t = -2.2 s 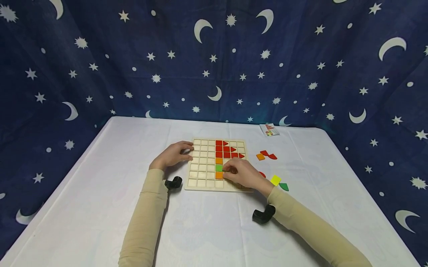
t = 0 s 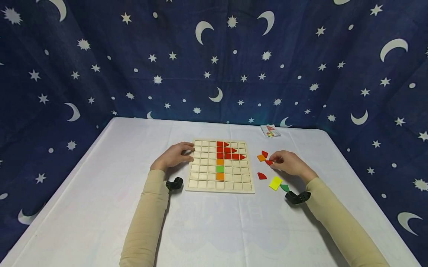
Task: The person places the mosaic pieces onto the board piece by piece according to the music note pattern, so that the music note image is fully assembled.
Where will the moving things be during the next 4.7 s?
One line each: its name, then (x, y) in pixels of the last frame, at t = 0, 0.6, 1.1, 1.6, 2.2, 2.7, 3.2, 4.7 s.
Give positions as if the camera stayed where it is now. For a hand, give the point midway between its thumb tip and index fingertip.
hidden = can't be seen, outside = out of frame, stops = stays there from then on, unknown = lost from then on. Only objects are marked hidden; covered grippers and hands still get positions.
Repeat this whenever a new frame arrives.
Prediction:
red quarter-circle mosaic piece: (269, 162) (269, 161) (271, 160) (275, 162) (274, 161) (271, 162) (231, 177) (220, 184)
right hand: (273, 165) (271, 163) (275, 162) (278, 164) (275, 165) (271, 165) (232, 181) (228, 179)

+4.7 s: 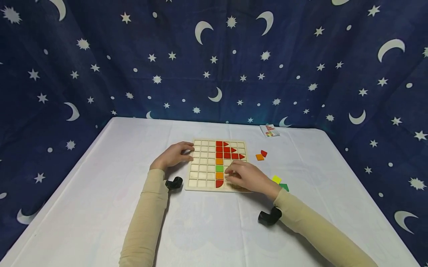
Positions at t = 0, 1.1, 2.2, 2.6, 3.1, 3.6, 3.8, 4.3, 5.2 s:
red quarter-circle mosaic piece: (264, 154) (264, 154) (240, 148) (229, 151) (219, 155) (211, 160) (207, 165) (204, 167) (204, 167)
right hand: (228, 178) (269, 155) (242, 150) (231, 152) (221, 156) (212, 163) (208, 168) (204, 168) (203, 168)

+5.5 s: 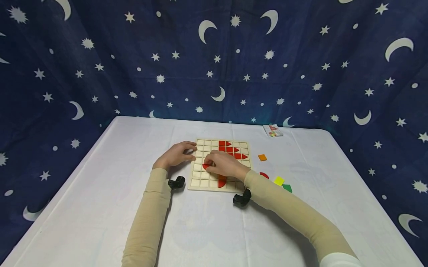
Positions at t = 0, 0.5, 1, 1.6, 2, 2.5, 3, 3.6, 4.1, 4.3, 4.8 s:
red quarter-circle mosaic piece: (264, 175) (264, 175) (263, 176) (261, 172) (262, 171) (261, 168) (259, 168) (245, 163) (218, 167) (215, 167) (213, 167)
right hand: (207, 168) (240, 155) (266, 175) (263, 173) (265, 173) (264, 170) (262, 171) (247, 165) (219, 169) (216, 169) (214, 168)

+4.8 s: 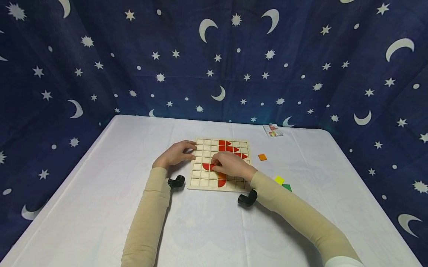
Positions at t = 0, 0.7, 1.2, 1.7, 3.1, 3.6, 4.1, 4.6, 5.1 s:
right hand: (214, 168) (224, 161) (217, 170) (215, 170) (215, 168) (214, 169) (210, 169) stops

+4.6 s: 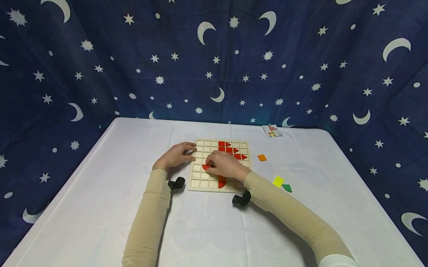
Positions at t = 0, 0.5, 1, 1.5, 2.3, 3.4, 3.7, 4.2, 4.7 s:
orange square mosaic piece: (262, 158) (262, 158) (262, 158) (262, 158) (262, 158) (261, 157) (261, 157) (222, 169) (207, 175)
right hand: (208, 170) (209, 170) (232, 155) (267, 152) (269, 156) (265, 158) (263, 158) (223, 170) (207, 176)

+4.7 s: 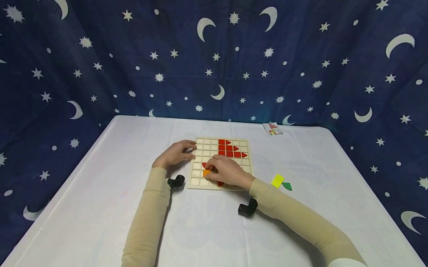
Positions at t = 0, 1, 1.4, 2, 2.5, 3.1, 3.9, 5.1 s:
yellow square mosaic piece: (276, 184) (276, 184) (276, 183) (275, 182) (270, 177) (267, 173) (264, 170) (215, 172)
yellow square mosaic piece: (279, 178) (279, 178) (279, 178) (280, 179) (278, 174) (275, 171) hidden (277, 169)
right hand: (207, 175) (209, 173) (242, 170) (278, 183) (274, 181) (271, 176) (267, 172) (217, 174)

